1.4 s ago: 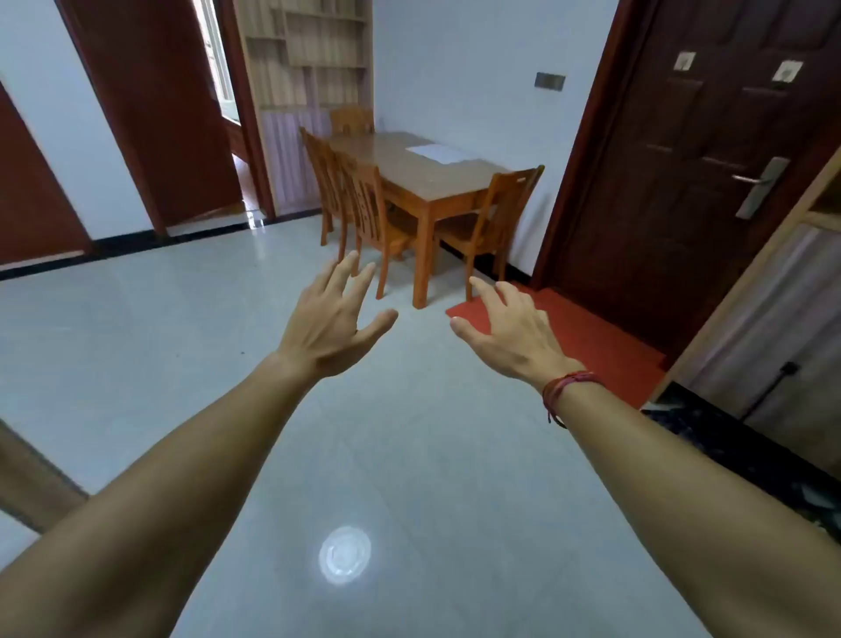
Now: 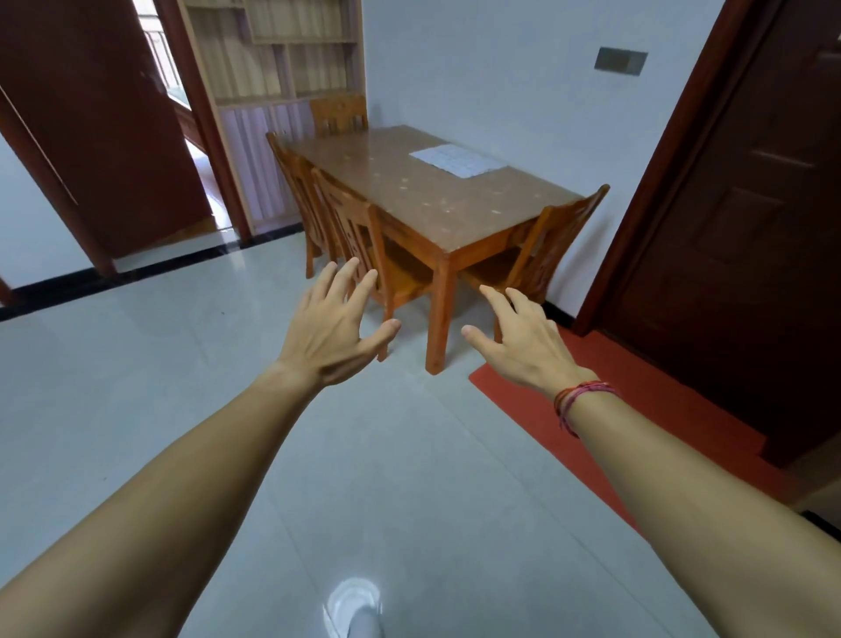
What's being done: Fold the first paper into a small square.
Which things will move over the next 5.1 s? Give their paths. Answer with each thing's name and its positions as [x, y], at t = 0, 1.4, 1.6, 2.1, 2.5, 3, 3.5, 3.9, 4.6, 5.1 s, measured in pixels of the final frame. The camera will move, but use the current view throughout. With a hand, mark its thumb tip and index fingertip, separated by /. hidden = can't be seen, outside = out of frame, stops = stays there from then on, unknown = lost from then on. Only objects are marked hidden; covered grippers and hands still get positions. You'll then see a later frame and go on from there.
left hand: [396, 317]/[369, 268] [402, 145]/[394, 131] [404, 143]/[398, 130] [402, 129]/[400, 122] [412, 126]/[410, 122] [432, 125]/[430, 121] [436, 134]/[434, 127] [445, 155]/[444, 149] [462, 174]/[461, 171] [455, 172]/[456, 174]
right hand: [468, 323]/[486, 283] [437, 158]/[450, 148] [438, 155]/[449, 145] [435, 141]/[447, 134] [439, 137]/[453, 129] [454, 138]/[466, 130] [455, 141]/[466, 136] [455, 161]/[466, 157] [464, 174]/[473, 171] [464, 169]/[471, 164]

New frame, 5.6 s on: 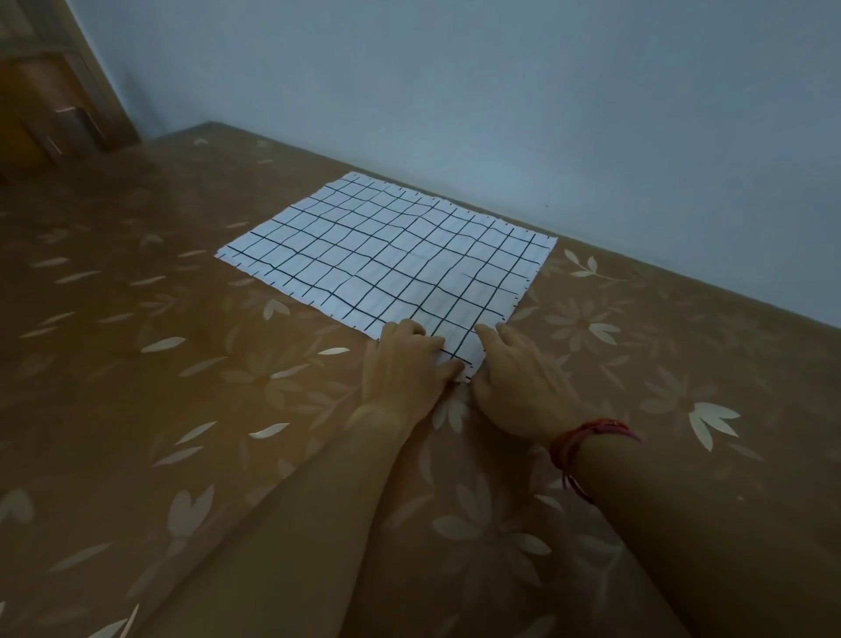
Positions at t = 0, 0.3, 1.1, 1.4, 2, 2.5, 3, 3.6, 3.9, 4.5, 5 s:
white grid-patterned paper: [393, 264] [394, 265] [394, 282] [403, 305] [385, 490] outside hidden hidden outside outside outside
left hand: [458, 354]/[443, 341] [434, 336]/[432, 346] [377, 372]/[392, 348] [394, 430]/[409, 401] outside unknown
right hand: [475, 369]/[477, 322] [484, 359]/[476, 314] [481, 334]/[483, 339] [489, 373]/[492, 386] outside unknown

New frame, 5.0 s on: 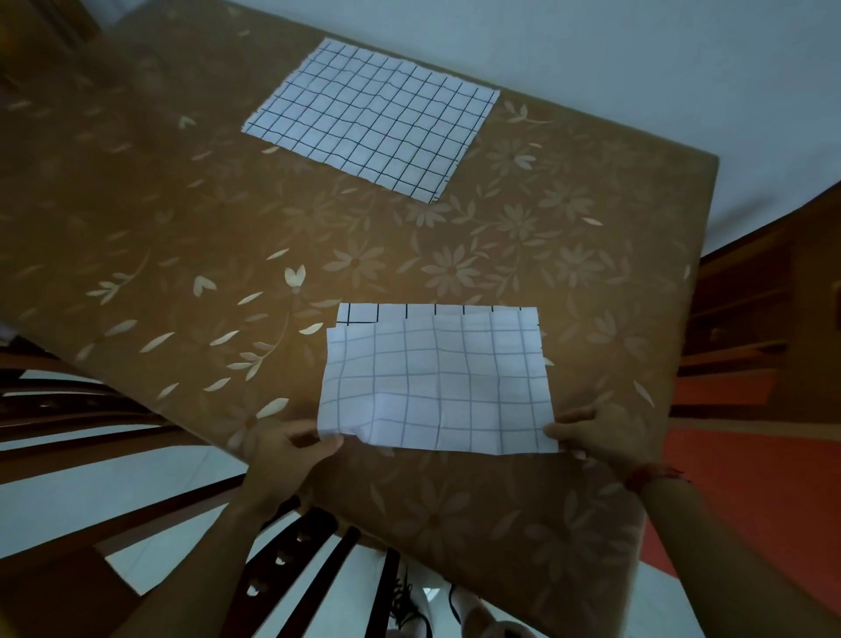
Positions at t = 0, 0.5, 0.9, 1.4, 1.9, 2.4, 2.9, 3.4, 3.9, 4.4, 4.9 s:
left hand: [340, 439]/[342, 433] [327, 420]/[323, 432] [365, 418]/[357, 400] [419, 472]/[417, 444] [418, 467]/[420, 435] [412, 471]/[406, 429] [356, 480]/[333, 433] [359, 481]/[334, 438] [438, 476]/[444, 435] [436, 488]/[442, 438] [436, 489]/[442, 439]
right hand: [542, 429]/[549, 426] [545, 423]/[551, 420] [545, 421]/[551, 418] [545, 420]/[551, 418] [509, 415]/[517, 387] [418, 495]/[433, 442] [418, 494]/[440, 440] [516, 497]/[546, 441] [553, 431]/[547, 442] [555, 406]/[552, 415] [537, 418]/[552, 444]

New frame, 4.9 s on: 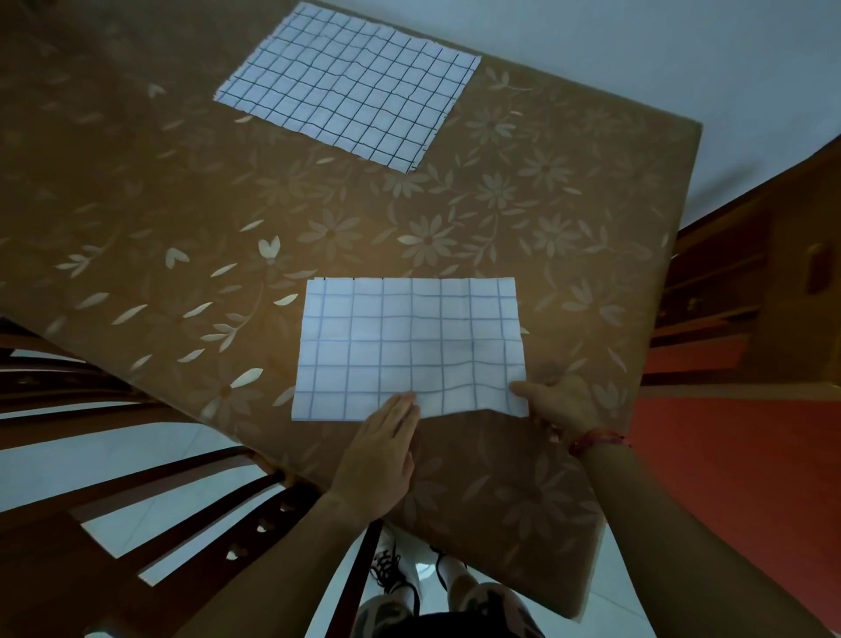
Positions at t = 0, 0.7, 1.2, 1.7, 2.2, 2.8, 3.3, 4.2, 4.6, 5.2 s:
white grid-patterned paper: [411, 346] [422, 349] [440, 384] [432, 400] [420, 361] [421, 352] [423, 362] stops
left hand: [409, 453]/[415, 405] [445, 416]/[431, 370] [388, 438]/[407, 397] [362, 446]/[372, 416] [347, 408]/[349, 410] [346, 387]/[343, 392] [345, 377]/[339, 380] [352, 415]/[355, 372] [352, 408]/[353, 371] [352, 422]/[352, 372]
right hand: [509, 383]/[523, 408] [492, 403]/[495, 406] [529, 392]/[540, 367] [530, 444]/[511, 424] [496, 372]/[496, 370] [485, 380]/[488, 375] [488, 387]/[491, 380] [493, 392]/[503, 380] [435, 394]/[448, 360] [358, 448]/[384, 411]

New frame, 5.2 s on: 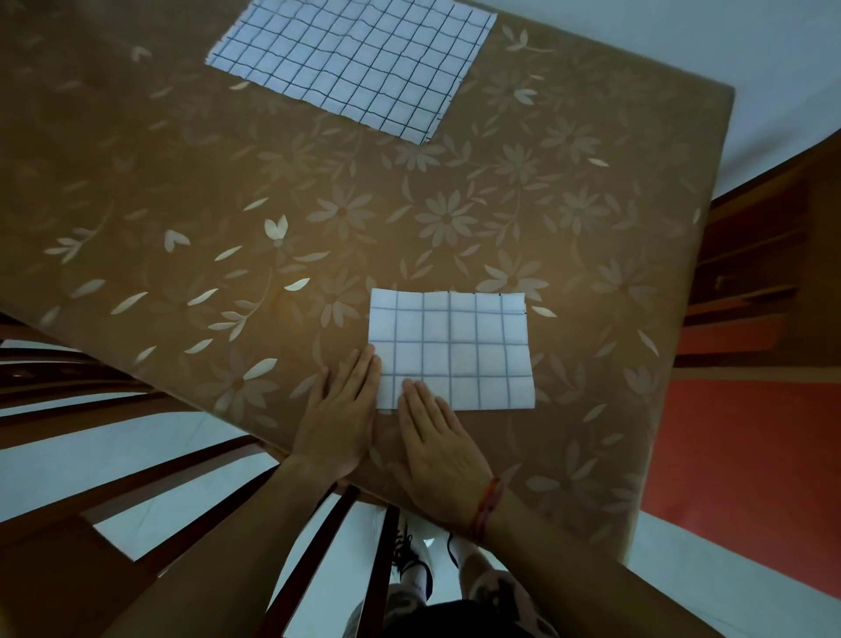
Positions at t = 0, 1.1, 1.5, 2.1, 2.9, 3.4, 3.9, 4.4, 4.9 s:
white grid-patterned paper: [451, 350] [451, 350] [451, 350] [450, 349] [446, 362] [445, 401] [436, 379] stops
left hand: [373, 413]/[371, 361] [402, 410]/[416, 388] [406, 402]/[417, 377] [412, 404]/[419, 376] [445, 427]/[437, 379] [410, 450]/[411, 407] [395, 420]/[376, 441] [384, 410]/[369, 375] [386, 406]/[377, 366]
right hand: [386, 443]/[408, 401] [519, 394]/[514, 386] [545, 367]/[535, 384] [515, 347]/[519, 355] [491, 411]/[493, 401] [521, 439]/[515, 425] [501, 409]/[494, 403] [490, 377]/[495, 367] [488, 369]/[497, 364]

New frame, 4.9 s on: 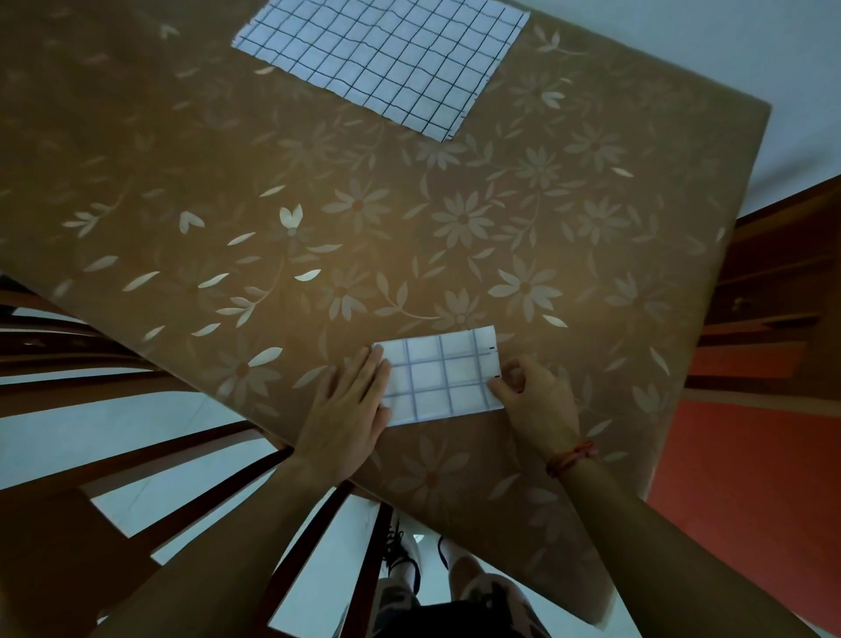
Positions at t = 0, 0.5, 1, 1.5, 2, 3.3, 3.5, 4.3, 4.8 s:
white grid-patterned paper: [440, 375] [440, 374] [440, 374] [440, 374] [442, 375] [471, 376] [469, 377] [463, 380] [460, 374]
left hand: [388, 404]/[382, 363] [390, 400]/[381, 356] [389, 403]/[377, 355] [390, 405]/[381, 354] [393, 403]/[384, 352] [438, 423]/[446, 392] [434, 418]/[439, 397] [421, 402]/[418, 399] [423, 375]/[421, 367]
right hand: [494, 375]/[503, 371] [426, 418]/[438, 377] [422, 466]/[447, 410] [478, 429]/[490, 400] [455, 338]/[463, 328] [501, 397]/[498, 384] [488, 439]/[501, 387] [497, 403]/[517, 421] [489, 373]/[494, 381]

